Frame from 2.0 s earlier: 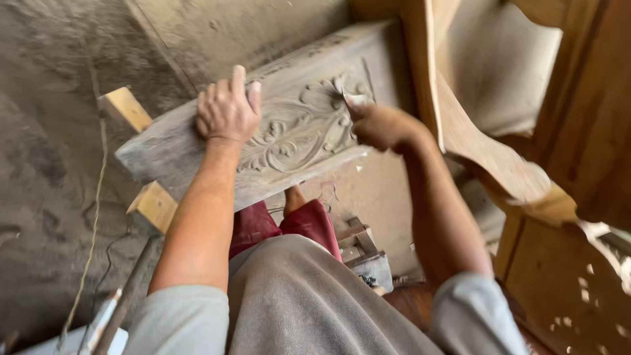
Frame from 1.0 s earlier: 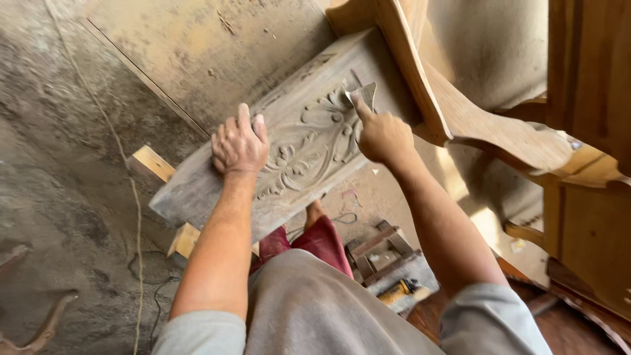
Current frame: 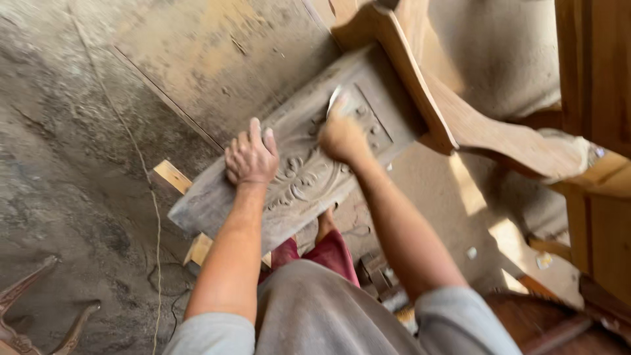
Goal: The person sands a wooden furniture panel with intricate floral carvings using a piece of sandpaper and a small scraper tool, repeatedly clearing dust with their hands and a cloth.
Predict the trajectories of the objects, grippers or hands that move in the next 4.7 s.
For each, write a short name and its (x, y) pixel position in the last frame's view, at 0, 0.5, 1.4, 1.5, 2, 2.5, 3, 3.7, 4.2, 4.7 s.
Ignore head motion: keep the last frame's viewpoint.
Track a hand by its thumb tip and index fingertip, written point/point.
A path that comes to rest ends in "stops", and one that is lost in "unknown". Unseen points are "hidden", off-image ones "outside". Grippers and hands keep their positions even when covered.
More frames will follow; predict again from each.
small folded piece of sandpaper: (339, 102) (326, 137) (353, 65) (366, 108) (407, 103) (372, 107) (383, 135) (377, 132) (352, 157) (345, 169)
left hand: (270, 131)/(256, 120) (274, 120)/(259, 108) (267, 123)/(250, 111) (268, 121)/(252, 108) (269, 115)/(253, 102) (270, 116)/(255, 105) (266, 115)/(253, 107) (263, 122)/(249, 115) (262, 121)/(249, 116) (259, 110)/(240, 99)
right hand: (345, 118)/(352, 102) (338, 152)/(332, 141) (380, 112)/(358, 81) (384, 119)/(363, 85) (415, 131)/(407, 84) (391, 134)/(380, 95) (401, 159)/(384, 127) (366, 171)/(374, 141) (350, 182)/(353, 158) (359, 181)/(351, 148)

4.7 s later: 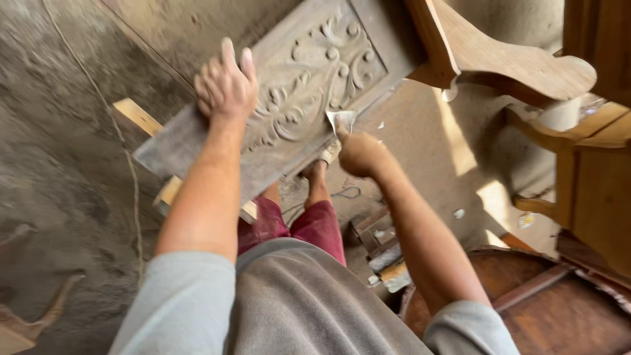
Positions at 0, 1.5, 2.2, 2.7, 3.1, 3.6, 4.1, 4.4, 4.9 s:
small folded piece of sandpaper: (341, 121) (424, 198) (385, 186) (315, 85) (295, 111) (293, 154) (311, 138) (299, 104) (300, 117)
left hand: (242, 54)/(221, 43) (436, 214)/(434, 199) (403, 203)/(406, 186) (318, 93)/(301, 67) (299, 129)/(288, 101) (297, 139)/(296, 109) (317, 137)/(312, 107) (306, 117)/(300, 87) (306, 106)/(307, 79)
right hand: (356, 134)/(347, 98) (442, 199)/(431, 204) (405, 179)/(410, 175) (395, 27)/outside (395, 21)/(406, 25) (398, 12)/(411, 20) (399, 18)/(410, 21) (395, 18)/(407, 23) (397, 14)/(408, 18)

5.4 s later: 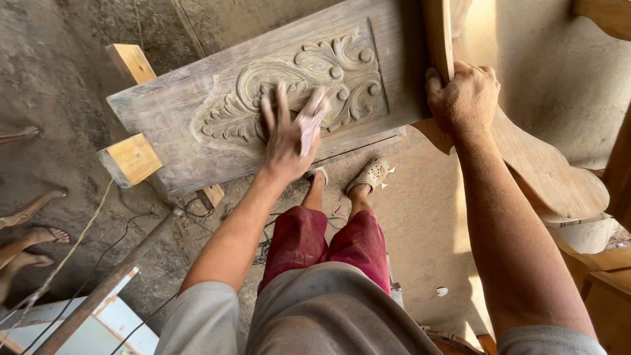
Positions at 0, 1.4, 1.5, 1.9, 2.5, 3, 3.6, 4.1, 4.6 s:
small folded piece of sandpaper: (310, 129) (331, 110) (328, 138) (322, 145) (361, 101) (377, 97) (367, 125) (309, 143) (293, 145)
left hand: (318, 120)/(330, 97) (332, 125)/(338, 95) (332, 127)/(335, 92) (338, 137)/(343, 113) (367, 97)/(372, 72) (381, 119)/(382, 100) (374, 124)/(383, 104) (315, 136)/(330, 115) (296, 148)/(318, 127)
right hand: (431, 72)/(445, 76) (432, 56)/(447, 59) (433, 60)/(444, 63) (433, 60)/(443, 68) (431, 64)/(438, 69) (435, 58)/(443, 57) (432, 65)/(441, 73) (433, 57)/(442, 62) (439, 55)/(447, 57)

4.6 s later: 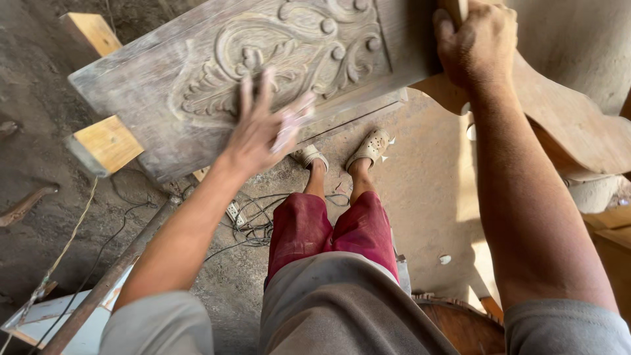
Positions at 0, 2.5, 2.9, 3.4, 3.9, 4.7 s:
small folded piece of sandpaper: (290, 127) (325, 91) (337, 100) (376, 105) (377, 90) (357, 16)
left hand: (294, 131)/(317, 106) (328, 104)/(340, 65) (351, 88)/(368, 66) (388, 92)/(402, 56) (385, 86)/(386, 62) (379, 61)/(361, 27)
right hand: (450, 18)/(458, 20) (441, 14)/(450, 30) (449, 14)/(461, 7) (448, 4)/(456, 16) (438, 9)/(446, 26) (448, 8)/(450, 23)

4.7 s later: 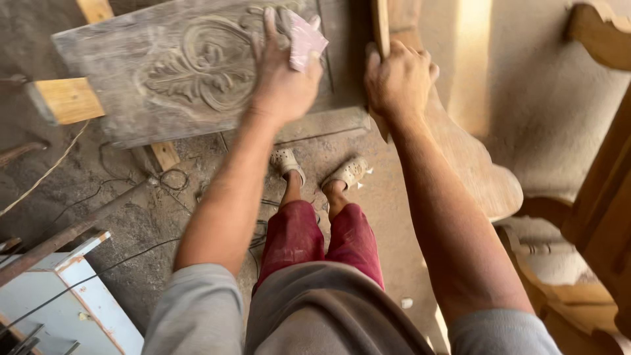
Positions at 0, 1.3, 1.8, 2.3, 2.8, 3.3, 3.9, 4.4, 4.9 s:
small folded piece of sandpaper: (305, 40) (266, 166) (278, 173) (337, 133) (330, 77) (335, 87) (329, 78) (338, 85) (334, 64)
left hand: (319, 82)/(310, 51) (271, 182)/(277, 174) (268, 188)/(275, 183) (217, 88)/(208, 71) (208, 84)/(182, 60) (206, 83)/(181, 59) (209, 81)/(184, 56) (207, 77)/(179, 51) (205, 83)/(181, 58)
right hand: (374, 47)/(383, 61) (275, 170)/(290, 145) (284, 176)/(282, 163) (317, 154)/(323, 136) (349, 89)/(335, 70) (353, 101)/(324, 76) (352, 96)/(329, 65) (355, 101)/(335, 71) (356, 94)/(338, 69)

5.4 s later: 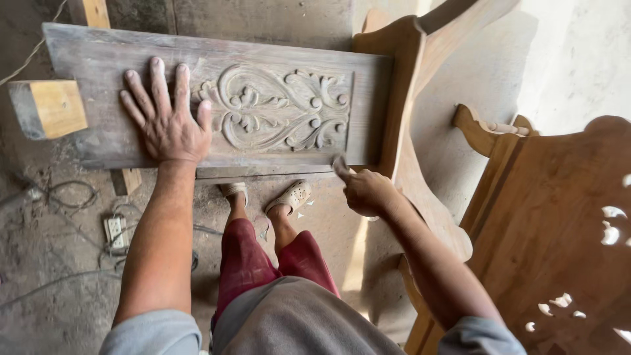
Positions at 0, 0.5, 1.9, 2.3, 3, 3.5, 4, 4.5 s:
small folded piece of sandpaper: (340, 167) (343, 131) (357, 102) (334, 121) (341, 120) (322, 155) (332, 147) (339, 136)
left hand: (210, 112)/(185, 75) (212, 110)/(187, 74) (203, 90)/(176, 56) (212, 94)/(183, 57) (210, 90)/(181, 50) (207, 90)/(176, 47) (209, 94)/(182, 55) (212, 92)/(181, 54)
right hand: (349, 184)/(336, 151) (342, 161)/(336, 133) (349, 145)/(344, 124) (342, 153)/(336, 122) (342, 151)/(343, 118) (315, 181)/(318, 138) (336, 174)/(328, 151) (353, 169)/(338, 128)

